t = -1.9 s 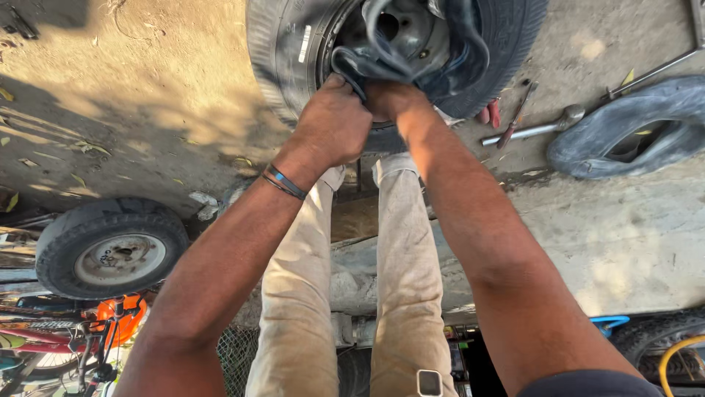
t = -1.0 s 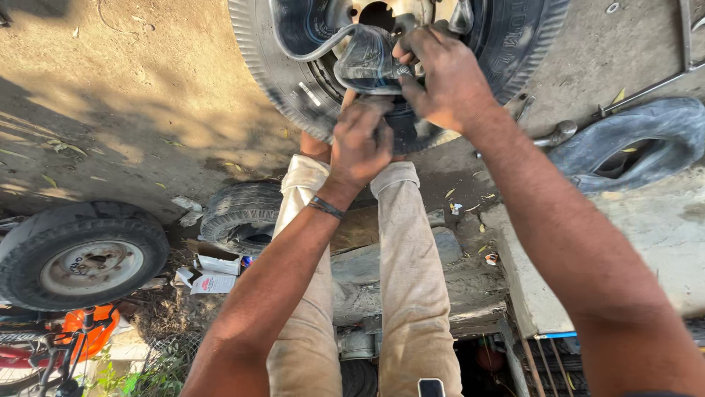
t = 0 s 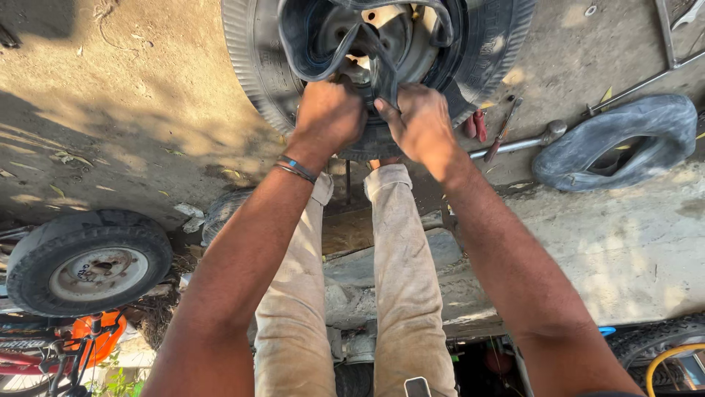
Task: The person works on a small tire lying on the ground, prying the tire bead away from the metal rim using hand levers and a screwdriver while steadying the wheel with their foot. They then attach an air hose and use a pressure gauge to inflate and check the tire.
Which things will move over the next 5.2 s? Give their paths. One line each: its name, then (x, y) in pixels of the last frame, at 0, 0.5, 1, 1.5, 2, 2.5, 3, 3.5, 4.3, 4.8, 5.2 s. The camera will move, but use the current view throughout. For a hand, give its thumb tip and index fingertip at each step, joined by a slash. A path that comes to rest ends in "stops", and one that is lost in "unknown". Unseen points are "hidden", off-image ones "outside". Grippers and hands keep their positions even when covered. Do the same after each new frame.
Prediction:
small black tire on silver rim: (377, 28) (384, 40) (381, 42) (375, 37) (375, 35) (382, 41) (379, 35) (362, 40) (360, 39) (378, 43) (370, 40)
limp black rubber inner tube: (358, 39) (363, 50) (335, 69) (331, 92) (337, 65) (358, 57) (332, 67) (342, 78) (330, 67) (356, 100) (373, 93)
left hand: (359, 109)/(353, 95) (352, 140)/(351, 136) (347, 122)/(351, 116) (405, 134)/(402, 120) (369, 95)/(361, 82) (363, 137)/(362, 129) (376, 108)/(375, 101) (356, 133)/(359, 116) (353, 141)/(350, 119) (425, 131)/(405, 96) (256, 121)/(261, 118)
right hand: (374, 100)/(387, 94) (351, 121)/(349, 108) (369, 123)/(369, 122) (395, 121)/(376, 68) (387, 76)/(397, 72) (370, 119)/(378, 102) (390, 115)/(389, 83) (390, 86)/(403, 76) (363, 113)/(369, 112) (418, 104)/(413, 90) (303, 112)/(333, 79)

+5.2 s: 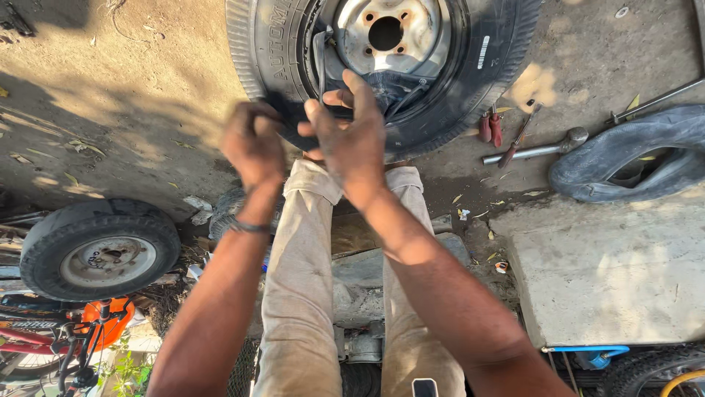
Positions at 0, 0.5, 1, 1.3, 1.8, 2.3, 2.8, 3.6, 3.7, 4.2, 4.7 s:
limp black rubber inner tube: (383, 90) (398, 94) (384, 102) (395, 95) (379, 89) (377, 90) (362, 90) hidden hidden hidden hidden
left hand: (262, 116)/(268, 114) (219, 48)/(255, 40) (219, 57)/(257, 48) (276, 116)/(267, 109) (367, 102)/(376, 81) (363, 104)/(364, 83) (391, 141)/(379, 112) (364, 121)/(361, 111) (340, 121)/(339, 110) (331, 98)/(341, 74) (327, 103)/(328, 97)
right hand: (310, 109)/(342, 74) (325, 57)/(334, 62) (295, 84)/(316, 105) (333, 83)/(326, 67) (390, 113)/(396, 96) (381, 95)/(395, 86) (381, 99)/(386, 92) (374, 148)/(370, 118) (347, 146)/(348, 112) (337, 151)/(367, 93) (334, 138)/(353, 111)

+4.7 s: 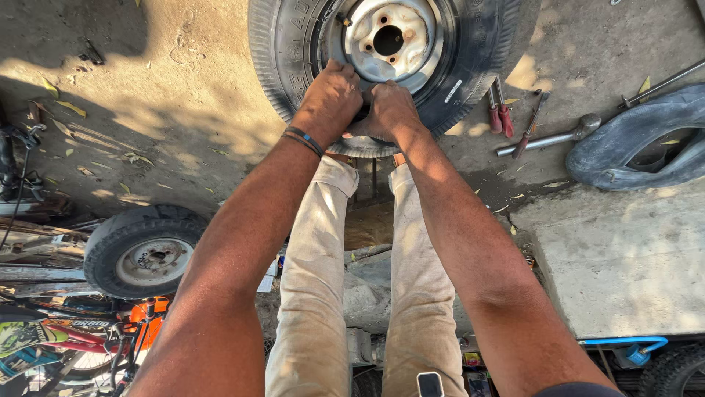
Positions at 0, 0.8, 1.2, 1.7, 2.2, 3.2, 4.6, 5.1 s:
small black tire on silver rim: (386, 40) (385, 41) (381, 42) (383, 50) (405, 56) (378, 49) (385, 82) (388, 87)
long red-handled screwdriver lever: (501, 101) (501, 101) (501, 101) (501, 101) (501, 101) (521, 127) hidden hidden
left hand: (342, 106)/(342, 100) (353, 123)/(353, 99) (351, 118)/(351, 94) (338, 117)/(343, 98) (321, 13)/(302, 30) (363, 86)/(358, 75) (364, 76)/(368, 74) (368, 79)/(371, 75)
right hand: (349, 137)/(365, 111) (361, 134)/(369, 120) (356, 133)/(362, 116) (346, 140)/(356, 115) (413, 84)/(406, 90) (490, 188)/(495, 190) unknown

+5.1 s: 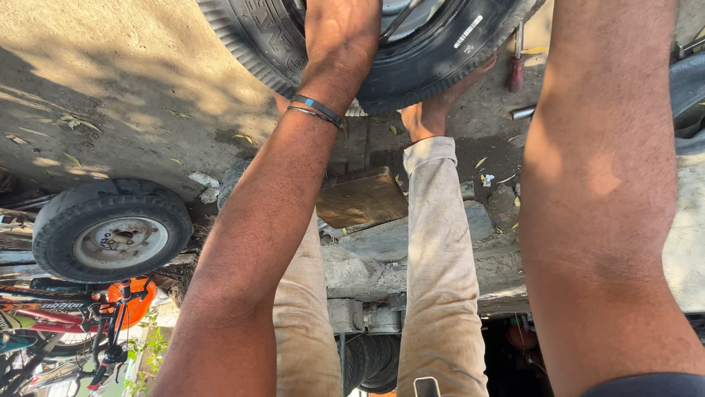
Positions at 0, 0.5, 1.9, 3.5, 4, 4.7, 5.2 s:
small black tire on silver rim: (386, 13) outside outside stops
long red-handled screwdriver lever: hidden (394, 56) (454, 86) (305, 7) outside (343, 42) (394, 113)
left hand: (356, 11)/(359, 6) (353, 21)/(349, 3) (269, 115)/(260, 101) (208, 2)/outside unknown

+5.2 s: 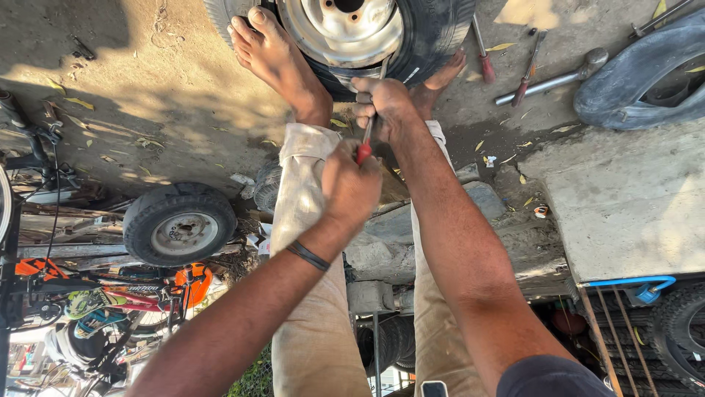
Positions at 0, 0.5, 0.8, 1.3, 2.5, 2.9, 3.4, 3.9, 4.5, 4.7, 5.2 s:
long red-handled screwdriver lever: (372, 116) (422, 106) (453, 103) (396, 99) (322, 83) (315, 37) (332, 80) (410, 120) (514, 76) (545, 47) (350, 61)
left hand: (367, 152)/(364, 150) (471, 145)/(469, 137) (453, 142)/(447, 137) (396, 152)/(408, 149) (277, 135)/(274, 116) (234, 58)/(240, 40) (308, 112)/(298, 117) (424, 156)/(414, 167) (570, 103)/(570, 91) (507, 96)/(508, 97) (316, 4)/(330, 22)
right hand: (354, 77)/(365, 85) (392, 92)/(407, 103) (409, 87)/(423, 86) (391, 50)/(381, 69) (361, 31)/(343, 44) (388, 10)/(366, 20) (385, 14)/(379, 32) (396, 56)/(399, 69) (436, 61)/(458, 47) (463, 49)/(478, 38) (373, 89)/(380, 87)

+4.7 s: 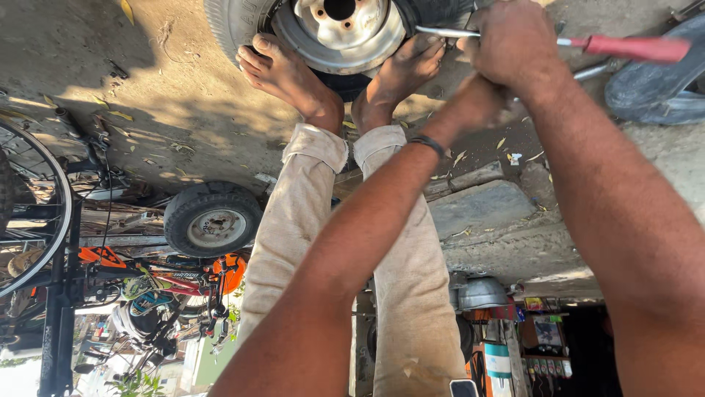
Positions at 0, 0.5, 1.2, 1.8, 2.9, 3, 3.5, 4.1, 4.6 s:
long red-handled screwdriver lever: (551, 42) (350, 68) (367, 55) (275, 115) (252, 8) (279, 8) (316, 90) (332, 69) (334, 84)
left hand: (512, 95)/(513, 96) (313, 14)/(329, 30) (346, 14)/(324, 12) (295, 73)/(304, 81) outside outside (325, 32)/(321, 45) outside/(315, 17) (332, 40)/(319, 37)
right hand: (463, 49)/(480, 36) (372, 94)/(381, 90) (387, 83)/(406, 76) (270, 137)/(262, 132) outside outside (317, 135)/(330, 138) (346, 97)/(347, 105) (354, 114)/(351, 128)

